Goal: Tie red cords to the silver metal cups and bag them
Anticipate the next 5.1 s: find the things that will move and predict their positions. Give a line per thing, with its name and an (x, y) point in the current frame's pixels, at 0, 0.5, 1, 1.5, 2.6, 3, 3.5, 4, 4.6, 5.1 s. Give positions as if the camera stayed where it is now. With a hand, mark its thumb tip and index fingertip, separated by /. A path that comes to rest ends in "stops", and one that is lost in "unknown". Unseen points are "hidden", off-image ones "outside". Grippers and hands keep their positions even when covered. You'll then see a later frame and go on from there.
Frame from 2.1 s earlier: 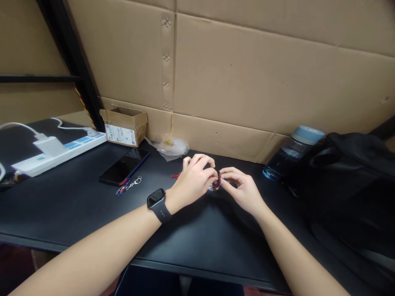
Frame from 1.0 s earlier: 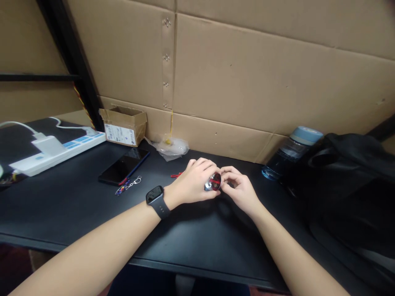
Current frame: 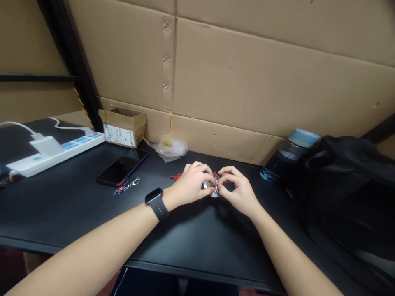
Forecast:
silver metal cup pair with red cord: (212, 188) (210, 187) (209, 191) (209, 192) (216, 177) (216, 177) (216, 179) (211, 173) stops
silver metal cup: (215, 176) (215, 176) (215, 176) (215, 176) (215, 176) (215, 176) (215, 176) (215, 176) (219, 182) (219, 183)
left hand: (216, 189)/(216, 187) (210, 183)/(210, 185) (204, 182)/(204, 186) (204, 182)/(204, 187) (213, 173)/(214, 175) (212, 176)/(215, 175) (219, 189)/(222, 174) (214, 182)/(216, 167) stops
right hand: (219, 185)/(218, 187) (216, 185)/(212, 181) (216, 192)/(207, 191) (216, 193)/(212, 195) (221, 177)/(218, 165) (218, 182)/(216, 166) (218, 181)/(220, 168) (221, 175)/(219, 169) (220, 181)/(214, 182) (223, 180)/(217, 183)

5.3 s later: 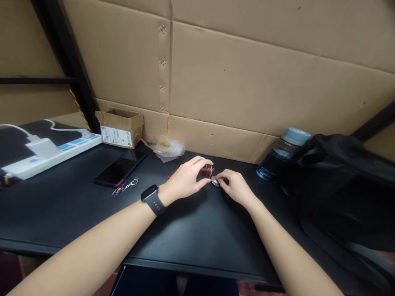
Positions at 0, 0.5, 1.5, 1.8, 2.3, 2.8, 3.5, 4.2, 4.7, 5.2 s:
silver metal cup pair with red cord: (208, 172) (211, 172) (208, 177) (207, 178) (207, 179) (209, 175) (212, 177) (218, 172) (219, 173) (222, 170)
silver metal cup: (215, 181) (216, 182) (234, 176) (234, 177) (237, 183) hidden hidden hidden hidden hidden
small clear plastic bag: (172, 148) (172, 148) (172, 148) (172, 148) (172, 148) (172, 148) (172, 148) (175, 149) (178, 150) (188, 147)
left hand: (210, 179)/(215, 166) (211, 180)/(218, 167) (211, 185)/(214, 179) (211, 186)/(216, 176) (210, 190)/(216, 171) (211, 184)/(217, 170) (213, 185)/(220, 167) (184, 162)/(186, 149) (179, 155)/(183, 150) (187, 150)/(190, 146)
right hand: (220, 179)/(216, 182) (221, 180)/(216, 183) (236, 174)/(232, 176) (238, 176)/(233, 176) (240, 182)/(234, 181) (224, 176)/(222, 169) (214, 182)/(216, 166) (216, 177)/(222, 166) (215, 178)/(221, 168) (219, 175)/(225, 165)

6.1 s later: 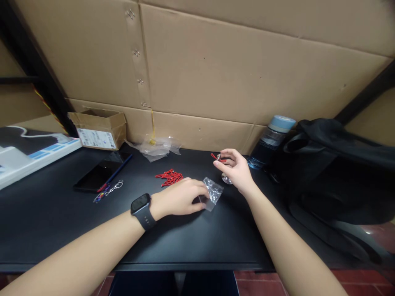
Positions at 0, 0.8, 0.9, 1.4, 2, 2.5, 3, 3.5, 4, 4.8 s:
silver metal cup pair with red cord: (220, 158) (215, 164) (215, 167) (214, 185) (214, 183) (214, 182) (213, 184) (207, 182) (208, 178) (206, 176)
small clear plastic bag: (212, 193) (206, 187) (204, 182) (196, 173) (196, 172) (195, 171) stops
left hand: (206, 206)/(211, 203) (203, 206)/(212, 203) (205, 209)/(212, 199) (204, 201)/(206, 187) (202, 197)/(204, 186) (201, 197)/(206, 184) (202, 196)/(206, 183) (202, 197)/(206, 181) (202, 195)/(208, 178) (202, 194)/(207, 186)
right hand: (214, 162)/(221, 154) (211, 170)/(216, 156) (212, 174)/(214, 157) (216, 193)/(207, 184) (213, 192)/(208, 184) (212, 190)/(208, 184) (209, 192)/(208, 186) (209, 187)/(201, 179) (207, 184)/(202, 175) (209, 179)/(200, 171)

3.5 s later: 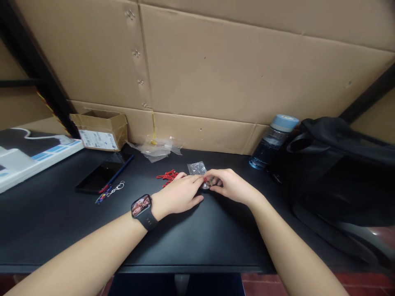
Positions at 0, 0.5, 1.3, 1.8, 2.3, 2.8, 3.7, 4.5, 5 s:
silver metal cup pair with red cord: (209, 183) (210, 178) (207, 177) (205, 176) (202, 176) (202, 173) (200, 169) stops
small clear plastic bag: (197, 170) (198, 169) (195, 170) (194, 169) (199, 173) (205, 180) (200, 169) (201, 166) (200, 170)
left hand: (203, 197)/(208, 182) (204, 196)/(210, 179) (204, 195)/(209, 186) (203, 197)/(209, 189) (204, 199)/(212, 198) (195, 181)/(202, 179) (195, 170)/(195, 172) (197, 173)/(198, 168) (195, 175)/(201, 166)
right hand: (211, 188)/(203, 180) (209, 185)/(204, 175) (210, 180)/(201, 172) (204, 176)/(201, 167) (207, 174)/(201, 166) (214, 175)/(206, 174) (208, 175)/(204, 175) (210, 172)/(207, 162) (208, 175)/(205, 160)

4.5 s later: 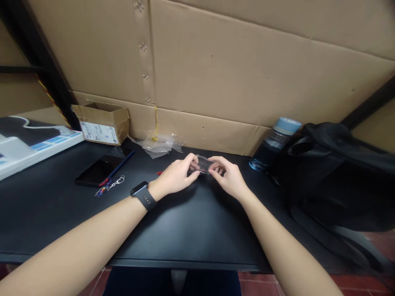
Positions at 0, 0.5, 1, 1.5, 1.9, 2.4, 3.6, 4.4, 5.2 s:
silver metal cup pair with red cord: (201, 167) (201, 170) (201, 173) (201, 179) (202, 183) (202, 176) (204, 179) (206, 167) (201, 162)
small clear plastic bag: (202, 165) (201, 169) (202, 172) (201, 178) (202, 183) (202, 176) (204, 179) (206, 166) (201, 162)
left hand: (198, 172)/(199, 167) (196, 174)/(202, 165) (197, 174)/(202, 166) (196, 177)/(199, 178) (198, 188)/(198, 182) (195, 177)/(201, 175) (195, 178)/(198, 179) (200, 183)/(204, 174) (202, 186)/(205, 185)
right hand: (211, 172)/(208, 161) (208, 174)/(206, 159) (209, 174)/(205, 161) (206, 177)/(205, 178) (202, 190)/(202, 183) (206, 180)/(201, 171) (210, 173)/(207, 170) (209, 173)/(205, 169) (213, 186)/(204, 181)

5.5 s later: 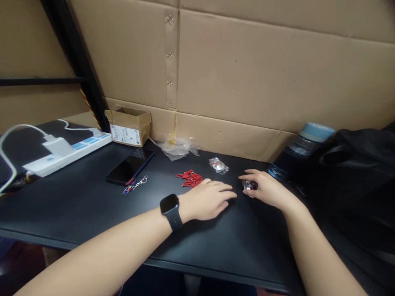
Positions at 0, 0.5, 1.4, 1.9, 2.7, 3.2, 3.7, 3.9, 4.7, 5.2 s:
silver metal cup: (249, 185) (252, 186) (249, 180) (249, 182) (249, 183) (250, 184) (249, 179) (242, 173) (228, 171) (231, 177)
left hand: (230, 205)/(239, 198) (227, 207)/(231, 209) (228, 199)/(234, 196) (226, 188)/(226, 187) (210, 178)/(204, 183) (210, 179)/(207, 182) (212, 177)/(213, 175) (221, 182)/(223, 177) (224, 173)/(226, 175) (226, 179)/(231, 179)
right hand: (247, 191)/(240, 179) (252, 190)/(244, 181) (252, 179)/(251, 181) (226, 184)/(226, 185) (247, 187)/(241, 175) (251, 187)/(244, 180) (250, 182)/(243, 172) (241, 178)/(241, 165) (232, 179)/(233, 179) (232, 185)/(234, 179)

